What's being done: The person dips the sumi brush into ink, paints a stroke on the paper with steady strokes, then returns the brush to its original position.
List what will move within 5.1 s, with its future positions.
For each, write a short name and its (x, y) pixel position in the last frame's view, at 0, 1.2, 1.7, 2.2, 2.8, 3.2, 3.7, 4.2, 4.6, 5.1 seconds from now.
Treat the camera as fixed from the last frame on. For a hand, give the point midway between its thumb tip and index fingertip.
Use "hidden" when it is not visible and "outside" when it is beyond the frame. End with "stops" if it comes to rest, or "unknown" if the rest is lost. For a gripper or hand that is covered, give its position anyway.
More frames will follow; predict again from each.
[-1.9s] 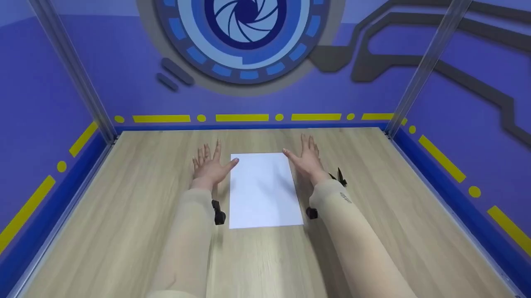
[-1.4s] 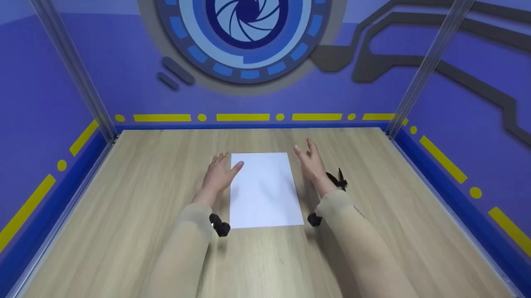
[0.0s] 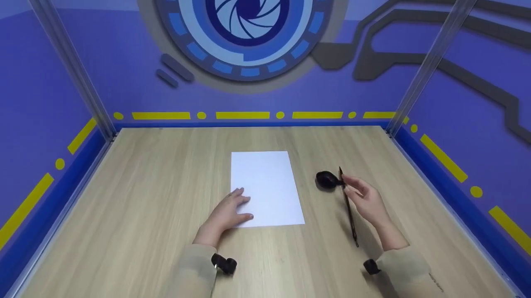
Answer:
dark sumi brush: (348, 208) (347, 204) (342, 183) (377, 151) (370, 171) (371, 173) (369, 171) (372, 169) (370, 172) (366, 171)
right hand: (346, 186) (350, 210) (347, 189) (383, 154) (377, 172) (375, 175) (375, 172) (380, 171) (379, 174) (373, 174)

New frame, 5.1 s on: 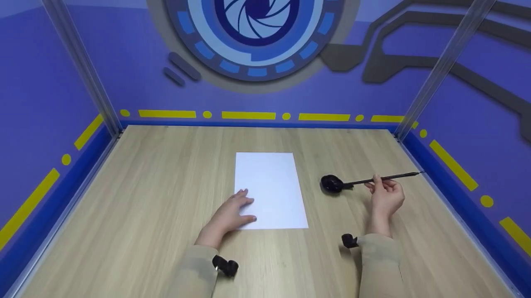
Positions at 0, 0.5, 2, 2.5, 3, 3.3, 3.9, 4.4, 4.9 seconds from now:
dark sumi brush: (376, 180) (375, 177) (373, 170) (387, 163) (378, 160) (355, 159) (319, 155) (295, 155) (282, 159)
right hand: (380, 180) (380, 178) (380, 169) (388, 164) (386, 161) (368, 159) (329, 155) (303, 155) (290, 158)

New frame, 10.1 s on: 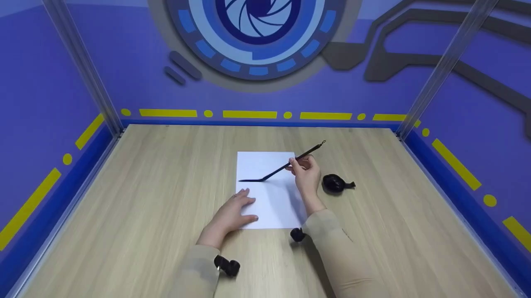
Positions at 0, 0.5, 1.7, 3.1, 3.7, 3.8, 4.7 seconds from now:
dark sumi brush: (292, 161) (296, 161) (304, 162) (314, 161) (316, 160) (317, 160) (320, 159)
right hand: (296, 162) (300, 162) (308, 163) (317, 162) (318, 161) (318, 161) (323, 160)

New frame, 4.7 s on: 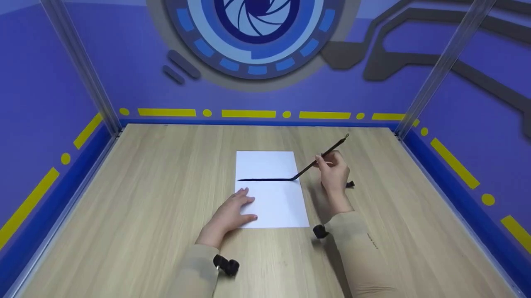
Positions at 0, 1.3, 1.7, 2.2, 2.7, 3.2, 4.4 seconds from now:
dark sumi brush: (319, 158) (337, 150) (353, 146) (367, 150) (366, 169) (357, 188) (352, 208)
right hand: (322, 159) (341, 150) (357, 146) (368, 153) (364, 172) (357, 191) (356, 209)

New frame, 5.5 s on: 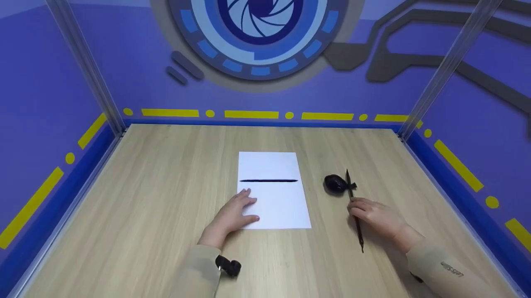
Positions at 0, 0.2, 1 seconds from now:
right hand: (356, 214) (356, 213) (354, 182)

